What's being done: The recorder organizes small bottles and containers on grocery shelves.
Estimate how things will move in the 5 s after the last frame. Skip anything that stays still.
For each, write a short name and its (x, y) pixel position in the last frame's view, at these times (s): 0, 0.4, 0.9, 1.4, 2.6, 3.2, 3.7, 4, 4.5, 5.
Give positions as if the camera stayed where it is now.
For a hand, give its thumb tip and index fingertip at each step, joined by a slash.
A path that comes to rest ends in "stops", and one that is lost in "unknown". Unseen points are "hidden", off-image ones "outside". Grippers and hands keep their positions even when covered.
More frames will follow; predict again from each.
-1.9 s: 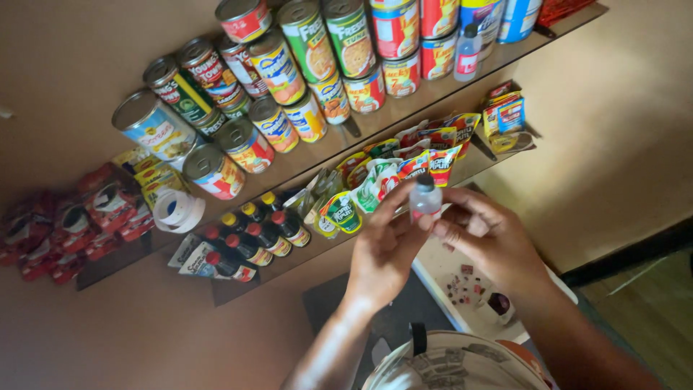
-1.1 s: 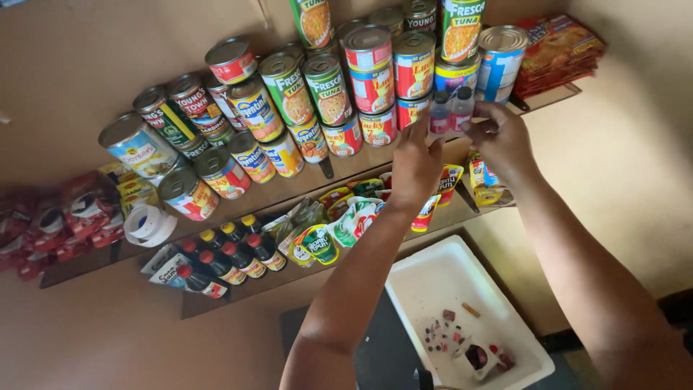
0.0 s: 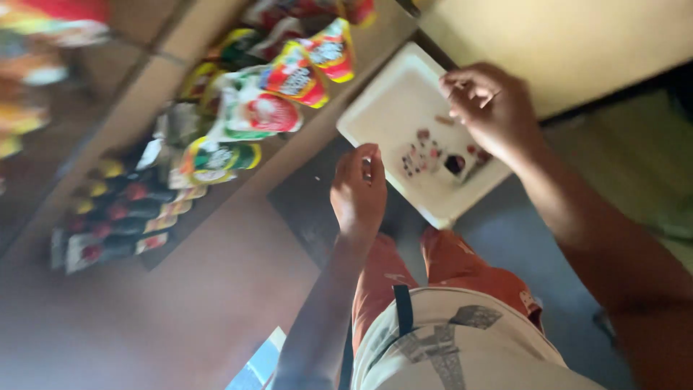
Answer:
small clear bottle with black cap and pink label: hidden hidden hidden (428, 163) (55, 372) outside outside outside outside outside
left hand: (376, 151)/(373, 145) (411, 175)/(409, 170) (400, 168)/(398, 161) (420, 175)/(416, 158) (55, 357)/(41, 359) outside outside outside outside outside
right hand: (446, 83)/(445, 75) (451, 162)/(450, 161) (416, 156)/(422, 146) (421, 171)/(430, 156) (3, 385)/outside outside outside outside outside outside

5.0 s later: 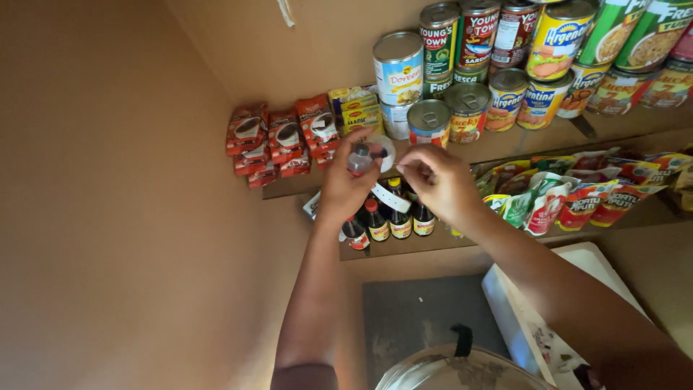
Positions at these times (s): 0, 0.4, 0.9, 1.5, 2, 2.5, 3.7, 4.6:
small clear bottle with black cap and pink label: (360, 160) (433, 192) (615, 230) (692, 255) outside outside outside outside
small white sticker: hidden (482, 196) (647, 243) outside hidden hidden hidden hidden
left hand: (379, 164)/(369, 131) (445, 184)/(443, 153) (629, 241)/(608, 171) outside/(673, 190) outside/(691, 222) outside outside outside
right hand: (402, 172)/(404, 165) (491, 202)/(489, 192) (665, 252)/(658, 233) outside outside outside outside outside

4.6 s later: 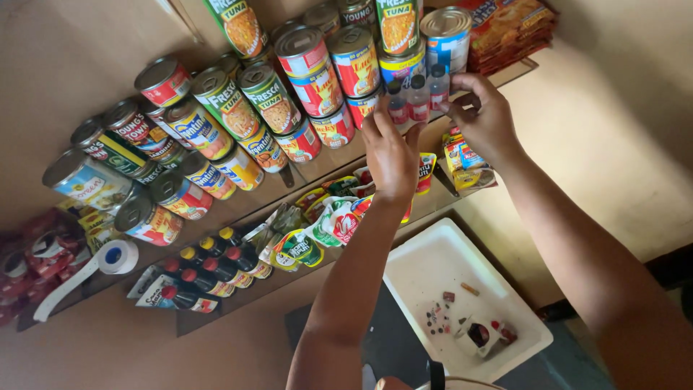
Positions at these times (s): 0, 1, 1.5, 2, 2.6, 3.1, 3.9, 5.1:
small clear bottle with black cap and pink label: hidden hidden hidden (405, 325) (411, 329) (277, 343) (25, 365) hidden
white label roll with blue core: (117, 257) (117, 257) (117, 257) (117, 257) (117, 257) (117, 257) (89, 277) (76, 290)
left hand: (422, 123)/(384, 95) (451, 287)/(451, 282) (412, 313)/(412, 309) (405, 307)/(407, 302) (409, 336)/(409, 315) (278, 353)/(278, 317) (40, 355)/(15, 348) (54, 324)/(43, 313)
right hand: (442, 105)/(448, 81) (498, 305)/(496, 302) (431, 327)/(430, 321) (406, 333)/(416, 316) (412, 321)/(418, 315) (295, 327)/(293, 315) (62, 314)/(38, 306) (63, 322)/(58, 315)

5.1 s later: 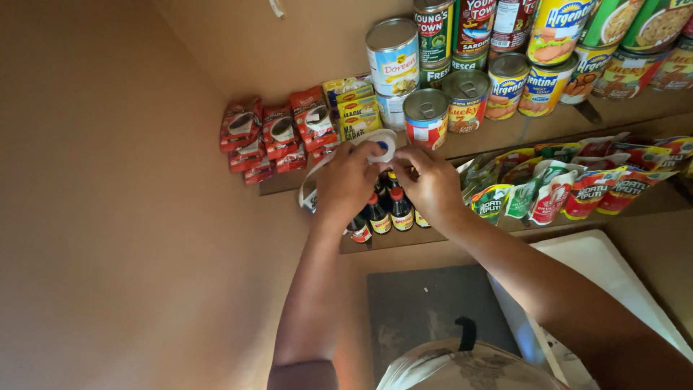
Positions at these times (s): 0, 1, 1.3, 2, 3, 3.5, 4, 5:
small clear bottle with black cap and pink label: hidden hidden hidden hidden (680, 227) outside outside outside
white label roll with blue core: (380, 146) (385, 146) (387, 147) (392, 151) (433, 153) stops
small white sticker: hidden hidden hidden (425, 165) (684, 227) outside outside outside
left hand: (382, 166)/(378, 152) (391, 166)/(384, 152) (392, 167)/(385, 153) (405, 173)/(386, 139) (674, 183)/(644, 144) outside outside outside
right hand: (393, 165)/(397, 157) (402, 161)/(403, 151) (405, 162)/(408, 155) (433, 174)/(437, 165) (686, 243)/outside outside outside outside

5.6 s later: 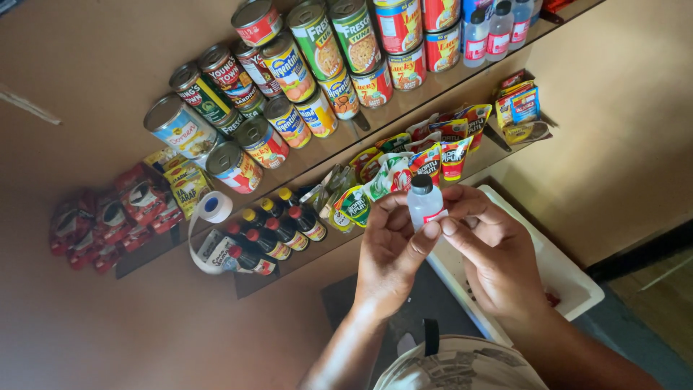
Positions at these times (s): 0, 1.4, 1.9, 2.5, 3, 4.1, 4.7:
small clear bottle with black cap and pink label: (427, 207) (449, 67) (455, 67) (454, 72) hidden hidden hidden
small clear bottle with black cap and pink label: hidden hidden hidden hidden hidden (453, 295) (493, 292)
left hand: (433, 231)/(416, 197) (446, 85)/(437, 59) (452, 89)/(438, 62) (457, 99)/(439, 69) (497, 249)/(501, 241) (451, 280)/(451, 275) (490, 296)/(491, 270)
right hand: (449, 226)/(450, 219) (465, 88)/(460, 63) (522, 71)/(533, 47) (497, 80)/(526, 53) (528, 251)/(529, 250) (456, 295)/(458, 292) (491, 296)/(486, 293)

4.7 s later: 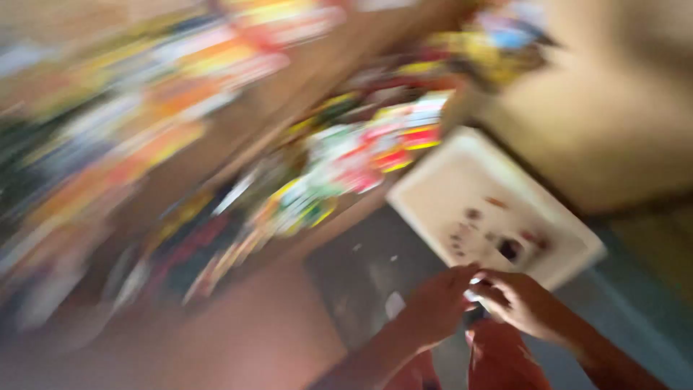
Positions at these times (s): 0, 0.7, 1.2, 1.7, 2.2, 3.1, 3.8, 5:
small clear bottle with black cap and pink label: (474, 290) (58, 370) outside outside outside outside stops
white label roll with blue core: outside outside outside outside outside outside (3, 285) (3, 284)
left hand: (471, 297)/(471, 261) (76, 354)/(54, 347) outside outside outside outside stops
right hand: (473, 296)/(466, 288) (16, 355)/outside outside outside outside outside outside outside

